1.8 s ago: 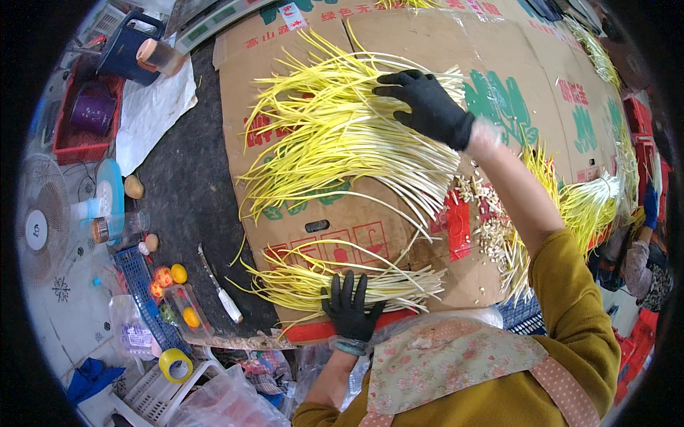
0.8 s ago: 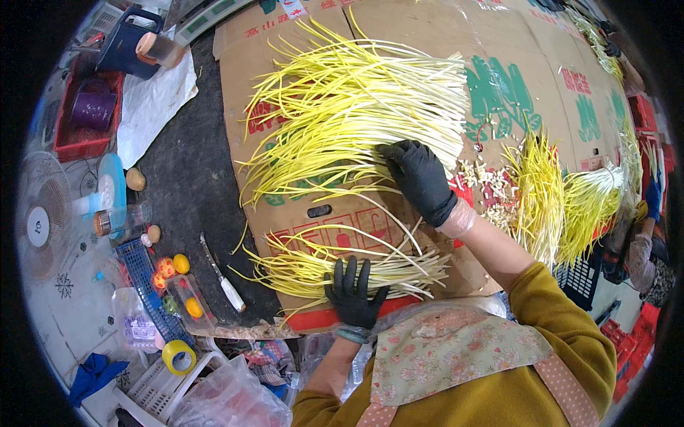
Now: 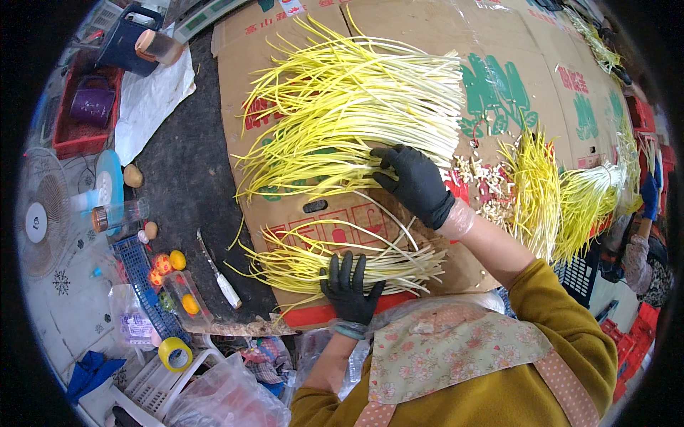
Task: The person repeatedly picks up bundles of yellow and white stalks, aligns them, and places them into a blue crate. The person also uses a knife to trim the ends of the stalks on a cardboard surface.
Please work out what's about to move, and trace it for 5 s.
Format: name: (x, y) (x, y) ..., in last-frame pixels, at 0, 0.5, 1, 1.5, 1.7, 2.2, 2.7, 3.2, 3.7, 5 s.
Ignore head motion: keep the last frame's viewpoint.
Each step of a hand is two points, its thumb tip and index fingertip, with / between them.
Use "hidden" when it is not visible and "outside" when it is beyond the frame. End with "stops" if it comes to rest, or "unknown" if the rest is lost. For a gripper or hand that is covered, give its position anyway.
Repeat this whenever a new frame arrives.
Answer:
large spread of yellow and white stalks: (356, 110) (355, 113) (357, 117) (356, 117) (355, 118) (355, 120) stops
right hand: (378, 175)/(376, 153) (392, 168)/(395, 134) (380, 216)/(377, 195) (377, 157)/(381, 149) (379, 156)/(382, 149) (374, 146)/(378, 139) (419, 141)/(425, 134) (557, 202)/(561, 194) (386, 178)/(386, 170) (394, 190)/(387, 176)

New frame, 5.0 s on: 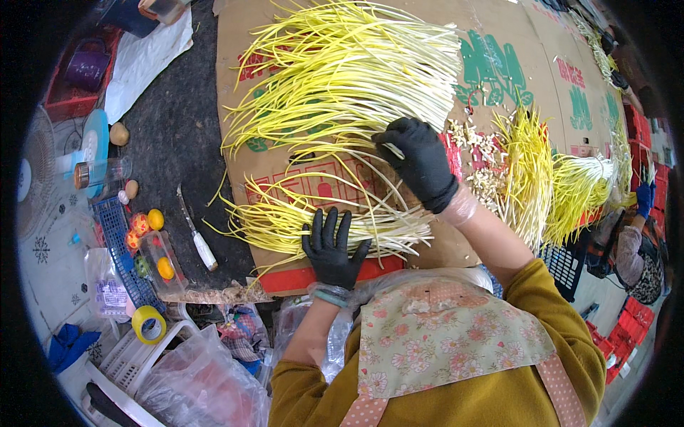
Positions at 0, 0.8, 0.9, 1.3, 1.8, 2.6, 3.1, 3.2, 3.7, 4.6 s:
single pale yellow stalk: (369, 147) (356, 154) (357, 157) (342, 166) (331, 196) (500, 173) hidden hidden hidden hidden
left hand: (369, 241)/(347, 213) (366, 237)/(346, 211) (367, 236)/(347, 210) (341, 242)/(326, 222) (338, 209)/(348, 201) (292, 214)/(305, 200) (363, 224)/(343, 209) (367, 214)/(341, 189) (349, 234)/(329, 215) (372, 260)/(352, 232)
right hand: (385, 148)/(379, 133) (374, 175)/(385, 168) (371, 177)/(379, 166) (371, 184)/(370, 177) (380, 196)/(379, 189) (522, 156)/(498, 138) (540, 182)/(557, 164) (515, 175)/(533, 152) (374, 151)/(358, 128) (429, 166)/(421, 149)

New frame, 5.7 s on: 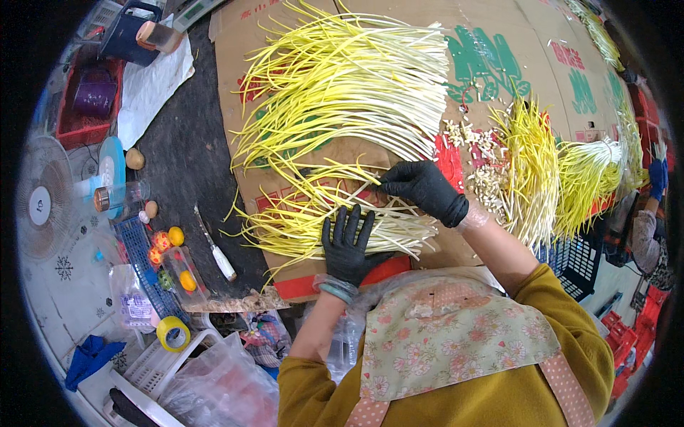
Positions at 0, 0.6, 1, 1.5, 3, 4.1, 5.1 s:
large spread of yellow and white stalks: (347, 85) (347, 85) (347, 85) (347, 85) (353, 72) (350, 72) (349, 67)
handful of yellow and white stalks: hidden hidden (348, 133) (338, 147) stops
left hand: (393, 252)/(372, 213) (387, 253)/(358, 222) (386, 249)/(360, 217) (392, 255)/(365, 219) (392, 253)/(367, 217) (389, 248)/(365, 214) (392, 257)/(371, 221)
right hand: (384, 188)/(384, 185) (357, 181)/(354, 165) (368, 203)/(362, 195) (380, 159)/(369, 135) (386, 91)/(400, 87) (568, 180)/(571, 184) (381, 63)/(372, 45)

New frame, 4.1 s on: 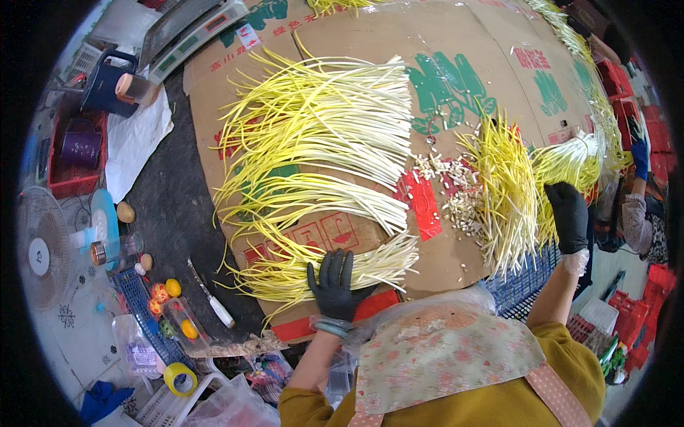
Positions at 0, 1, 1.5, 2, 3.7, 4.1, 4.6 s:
handful of yellow and white stalks: (316, 194) (316, 194) (316, 194) (316, 194) (304, 194) (310, 205) (326, 218)
right hand: (544, 188)/(548, 191) (347, 105)/(336, 88) (342, 94)/(329, 81) (342, 87)/(342, 82) (355, 201)/(340, 185) (362, 166)/(347, 144) (374, 263)/(355, 255)

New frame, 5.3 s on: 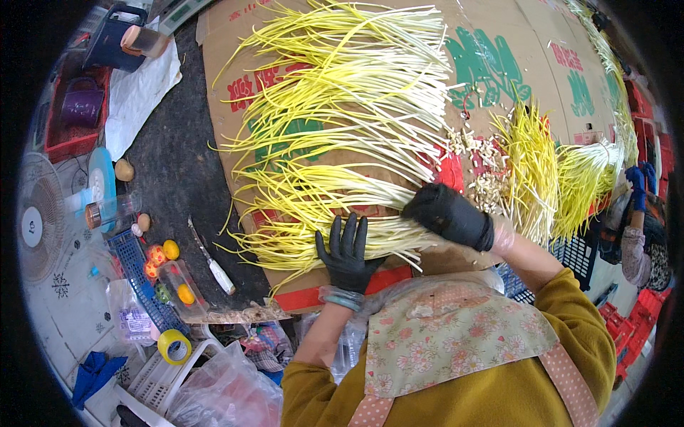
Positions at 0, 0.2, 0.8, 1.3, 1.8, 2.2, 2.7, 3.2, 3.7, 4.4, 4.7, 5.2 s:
bundle of yellow and white stalks: (336, 237) (336, 237) (336, 237) (325, 212) (327, 210) (321, 213) (323, 212) (323, 213) (323, 211) (322, 214) (323, 229) (323, 228)
left hand: (390, 251)/(363, 219) (389, 251)/(362, 220) (372, 288)/(352, 273) (338, 238)/(314, 228) (333, 252)/(298, 244) (330, 258)/(305, 249) (326, 259)/(305, 248) (329, 259)/(305, 251) (329, 260)/(307, 252) (329, 258)/(315, 246) (328, 258)/(317, 247) (314, 259)/(313, 248)
right hand: (419, 215)/(409, 209) (434, 144)/(428, 132) (433, 176)/(424, 162) (374, 225)/(370, 205) (376, 177)/(370, 159) (364, 204)/(361, 162) (368, 154)/(369, 143) (366, 189)/(362, 163) (353, 165)/(352, 143) (346, 227)/(330, 199) (347, 270)/(327, 242) (369, 197)/(364, 156)

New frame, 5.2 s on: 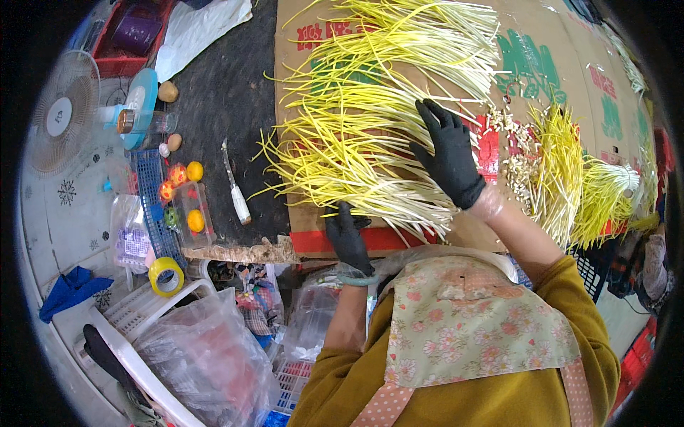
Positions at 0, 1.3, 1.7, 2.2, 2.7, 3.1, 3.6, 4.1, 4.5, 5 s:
large spread of yellow and white stalks: (408, 37) (408, 37) (408, 37) (408, 37) (407, 30) (404, 34) (406, 25) (414, 26) (405, 25) (406, 21)
left hand: (342, 203)/(342, 195) (349, 211)/(337, 204) (348, 212)/(333, 204) (350, 212)/(331, 209) (352, 217)/(329, 215) (352, 219)/(330, 217) (353, 216)/(333, 212) (353, 217)/(332, 214) (354, 215)/(335, 212) (357, 218)/(340, 216)
right hand: (412, 149)/(416, 108) (399, 187)/(382, 168) (411, 115)/(406, 91) (401, 159)/(386, 129) (434, 41)/(433, 33) (419, 14)/(416, 2) (410, 36)/(396, 25) (422, 83)/(414, 66) (417, 101)/(401, 75) (420, 61)/(412, 41)

